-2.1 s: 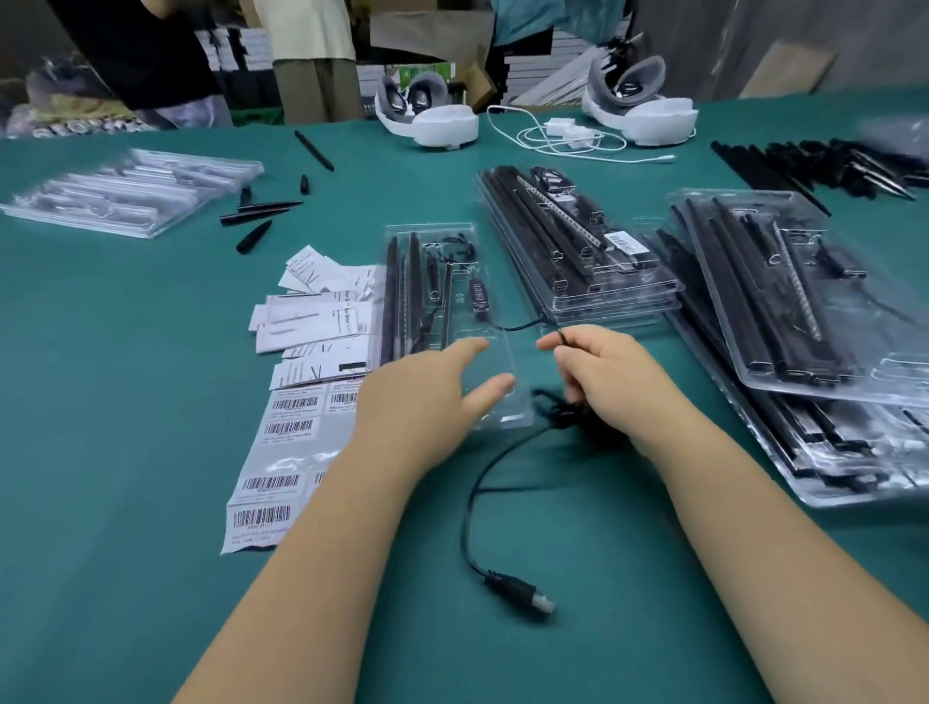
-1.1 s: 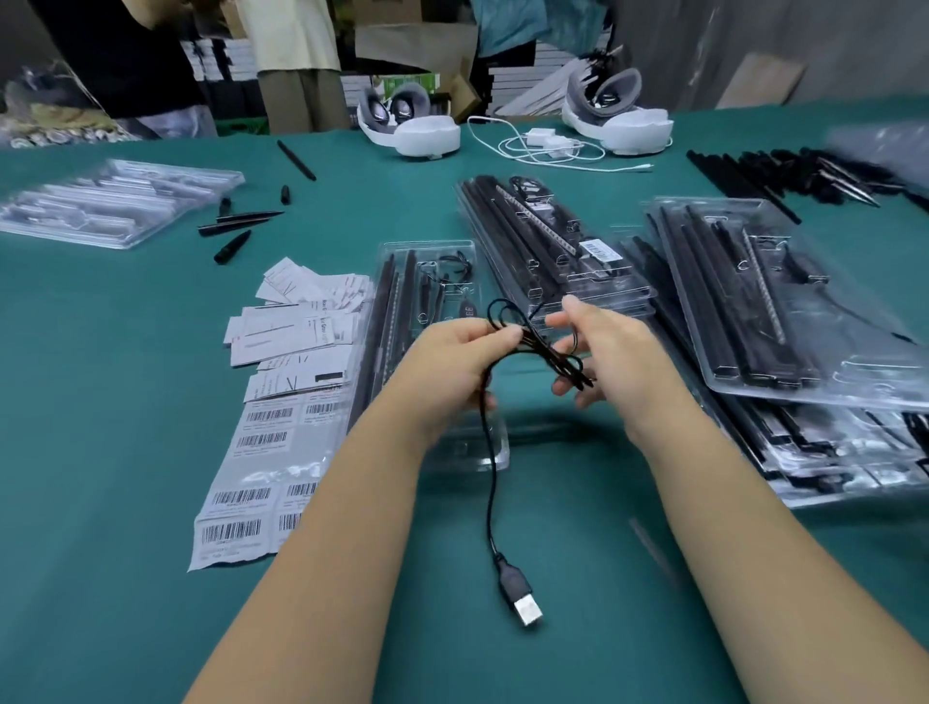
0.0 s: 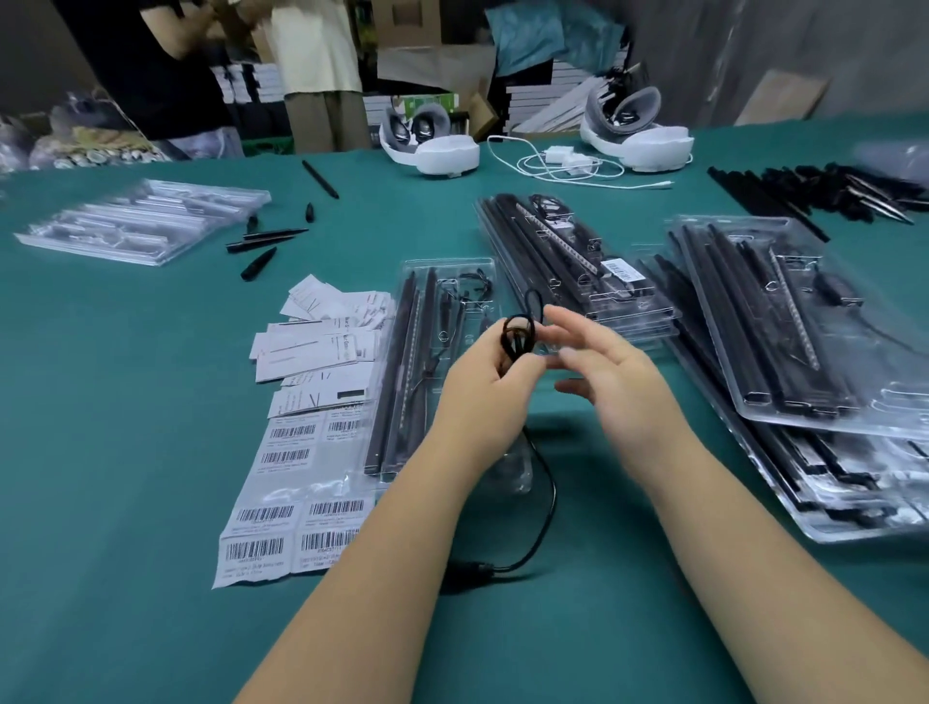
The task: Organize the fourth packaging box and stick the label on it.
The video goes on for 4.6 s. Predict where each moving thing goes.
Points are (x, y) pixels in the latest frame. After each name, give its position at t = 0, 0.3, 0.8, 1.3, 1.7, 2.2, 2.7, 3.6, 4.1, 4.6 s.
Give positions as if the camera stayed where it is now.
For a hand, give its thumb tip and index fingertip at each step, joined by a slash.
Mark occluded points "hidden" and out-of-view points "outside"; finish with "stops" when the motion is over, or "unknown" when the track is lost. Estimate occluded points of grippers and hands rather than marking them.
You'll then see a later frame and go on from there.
black USB cable: (518, 348) (530, 411) (503, 380) (510, 378) (506, 377) (507, 360) (491, 403) (483, 398) (482, 406) (519, 373)
left hand: (533, 356)/(560, 344) (540, 430)/(555, 429) (560, 381)/(554, 412) (522, 370)/(529, 380) (527, 343)/(518, 358) (542, 308)/(524, 364) (470, 283)/(479, 359) (468, 296)/(470, 343) (472, 297)/(463, 348) (550, 322)/(533, 381)
right hand: (562, 342)/(539, 304) (552, 348)/(532, 330) (551, 343)/(548, 332) (548, 357)/(527, 333) (538, 356)/(536, 337) (534, 374)/(549, 338) (507, 404)/(494, 397) (491, 382)/(517, 427) (533, 415)/(551, 422) (559, 370)/(548, 329)

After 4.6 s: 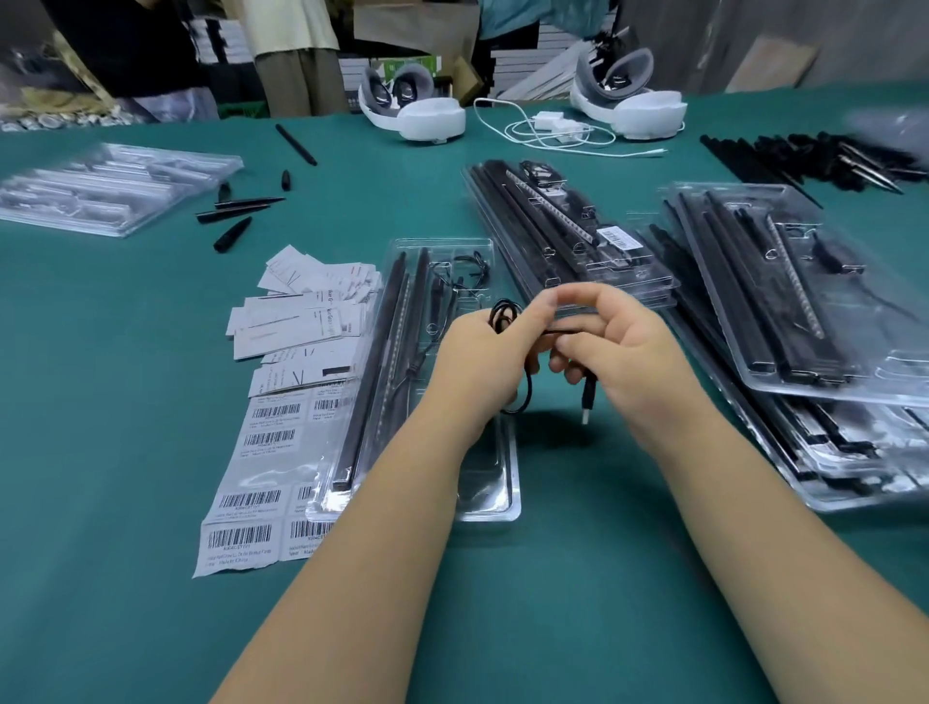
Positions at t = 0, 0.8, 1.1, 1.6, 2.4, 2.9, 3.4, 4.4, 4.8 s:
black USB cable: (515, 345) (522, 344) (532, 346) (508, 348) (498, 319) (512, 319) (536, 331) (577, 332) (585, 335)
left hand: (548, 291)/(531, 354) (579, 335)/(565, 359) (587, 329)/(562, 377) (560, 310)/(523, 349) (521, 306)/(505, 333) (532, 294)/(549, 305) (542, 305)/(579, 270) (462, 305)/(471, 320) (549, 348)/(540, 389)
right hand: (556, 342)/(547, 298) (574, 282)/(555, 305) (569, 287)/(565, 301) (582, 307)/(563, 280) (527, 366)/(533, 333) (507, 359)/(482, 341) (513, 350)/(493, 337) (568, 299)/(568, 320) (575, 304)/(577, 322)

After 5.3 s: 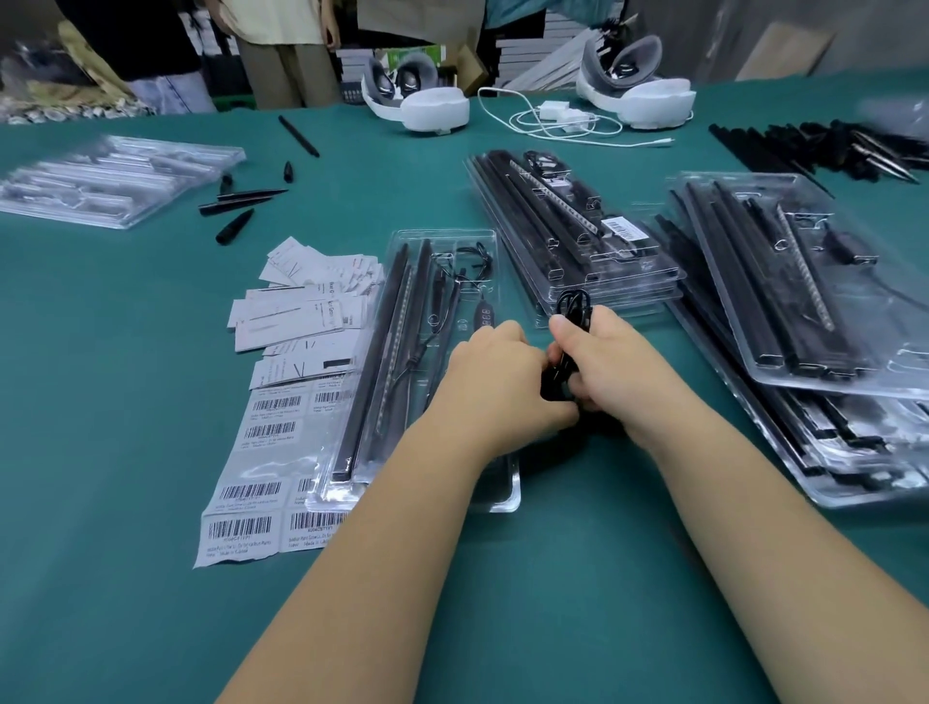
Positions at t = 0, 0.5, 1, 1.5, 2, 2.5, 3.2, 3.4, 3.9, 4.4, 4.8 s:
clear blister pack with black rods: (430, 359) (430, 359) (433, 358) (438, 361) (438, 362) (456, 359) stops
black USB cable: (566, 341) (562, 336) (564, 347) (559, 348) (552, 351) (576, 324) (536, 340) (535, 347) (528, 357) (527, 374) (522, 387)
left hand: (577, 394)/(548, 377) (568, 378)/(546, 374) (516, 425)/(465, 415) (480, 390)/(454, 394) (473, 390)/(438, 385) (508, 377)/(472, 376) (508, 374)/(475, 376) (508, 374)/(479, 376) (502, 372)/(486, 383) (501, 372)/(481, 384) (503, 375)/(476, 382)
right hand: (552, 315)/(560, 339) (545, 318)/(579, 351) (548, 316)/(578, 350) (541, 323)/(548, 338) (535, 325)/(536, 335) (567, 296)/(563, 310) (512, 317)/(516, 327) (508, 330)/(516, 339) (498, 352)/(518, 369) (492, 376)/(497, 370) (503, 387)/(486, 362)

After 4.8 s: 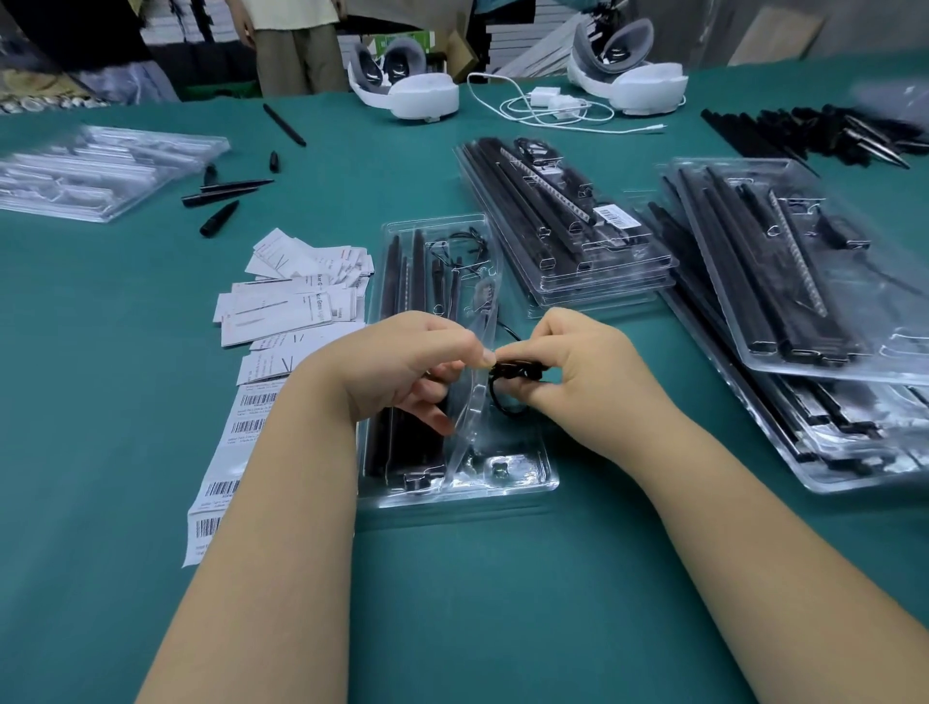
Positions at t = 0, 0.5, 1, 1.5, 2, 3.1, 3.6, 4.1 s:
black USB cable: (514, 377) (507, 420) (493, 408) (491, 405) (493, 407) (490, 390) (481, 394) (484, 400)
left hand: (493, 366)/(466, 373) (498, 370)/(475, 379) (518, 365)/(474, 380) (517, 359)/(482, 380) (515, 354)/(486, 381) (481, 328)/(495, 307) (502, 355)/(493, 312) (511, 387)/(491, 313)
right hand: (495, 378)/(477, 353) (496, 414)/(457, 397) (507, 383)/(502, 380) (496, 431)/(472, 370) (475, 413)/(443, 376) (475, 411)/(471, 387) (501, 420)/(476, 367) (489, 442)/(496, 408)

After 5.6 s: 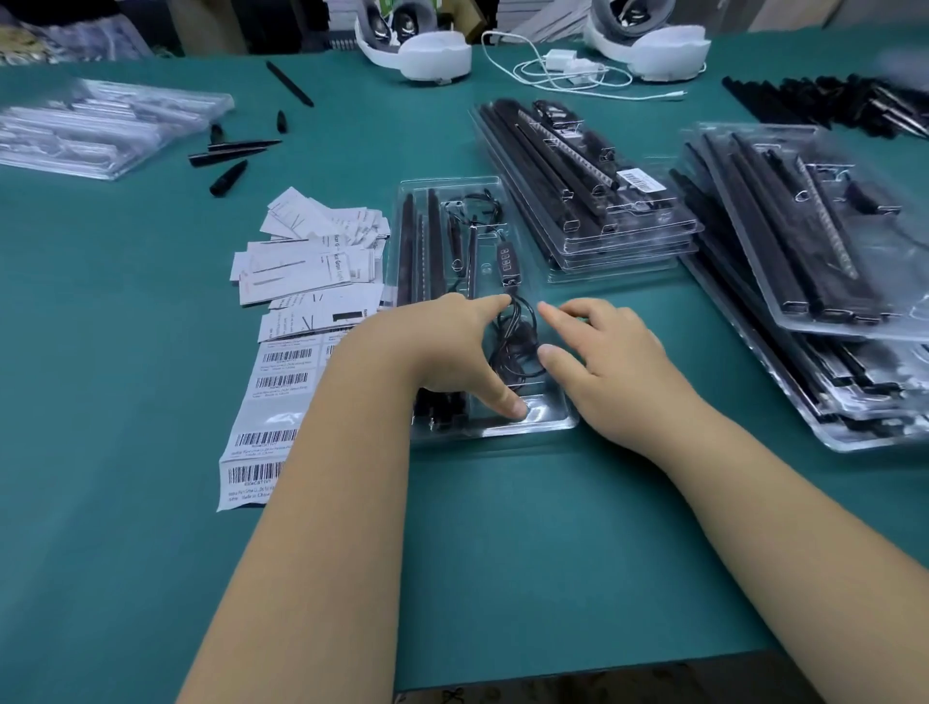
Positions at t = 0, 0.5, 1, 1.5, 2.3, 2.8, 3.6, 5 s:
white folded instruction card: (319, 315) (319, 315) (319, 315) (319, 315) (335, 317) (326, 300) (318, 197) (623, 395)
left hand: (530, 415)/(510, 285) (442, 262)/(437, 277) (501, 290)/(507, 255) (516, 295)/(509, 265) (339, 329)/(327, 287) (337, 308)/(307, 277) (305, 191)/(318, 206) (548, 433)/(521, 432)
right hand: (541, 341)/(535, 294) (546, 346)/(526, 296) (544, 358)/(511, 310) (547, 356)/(512, 319) (545, 354)/(515, 315) (549, 353)/(518, 316) (540, 333)/(524, 309) (607, 367)/(628, 374)

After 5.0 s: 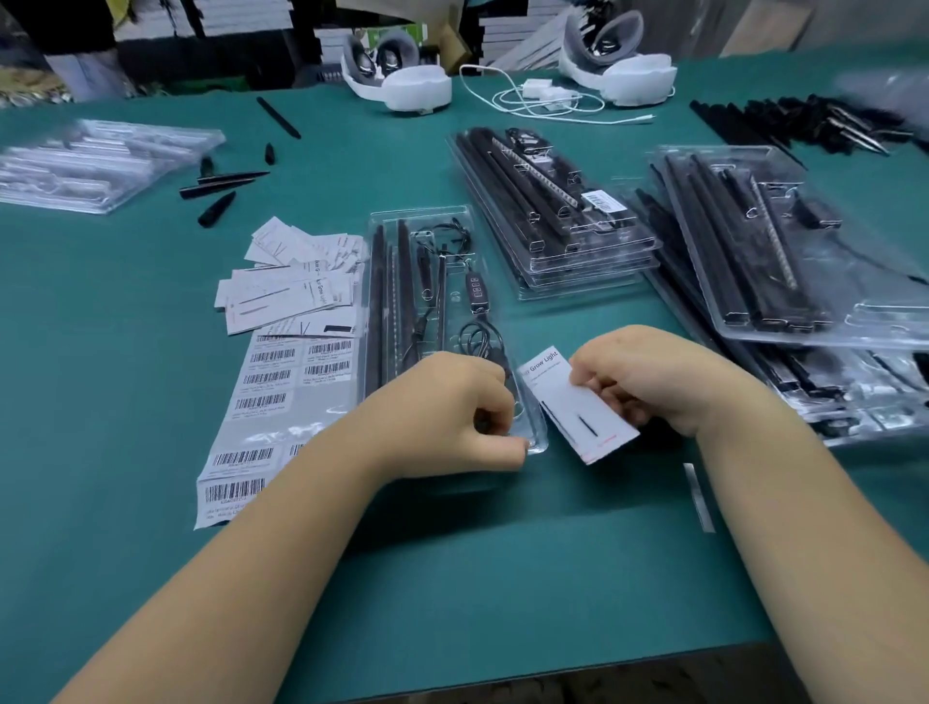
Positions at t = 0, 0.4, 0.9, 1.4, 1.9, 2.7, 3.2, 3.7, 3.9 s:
white folded instruction card: (578, 405) (625, 429) (551, 395) (528, 375) (533, 380) (489, 362) (480, 353) stops
left hand: (514, 444)/(485, 444) (519, 424)/(473, 426) (516, 422)/(470, 427) (513, 420)/(468, 423) (513, 418)/(469, 423) (516, 425)/(469, 427) (522, 455)/(478, 441) (535, 458)/(494, 445) (508, 416)/(504, 338)
right hand: (571, 379)/(589, 385) (594, 392)/(616, 398) (549, 378)/(547, 384) (530, 361)/(519, 340) (528, 364)/(514, 351) (495, 399)/(477, 366) (501, 414)/(511, 380) (509, 395)/(507, 360) (510, 400)/(510, 365)

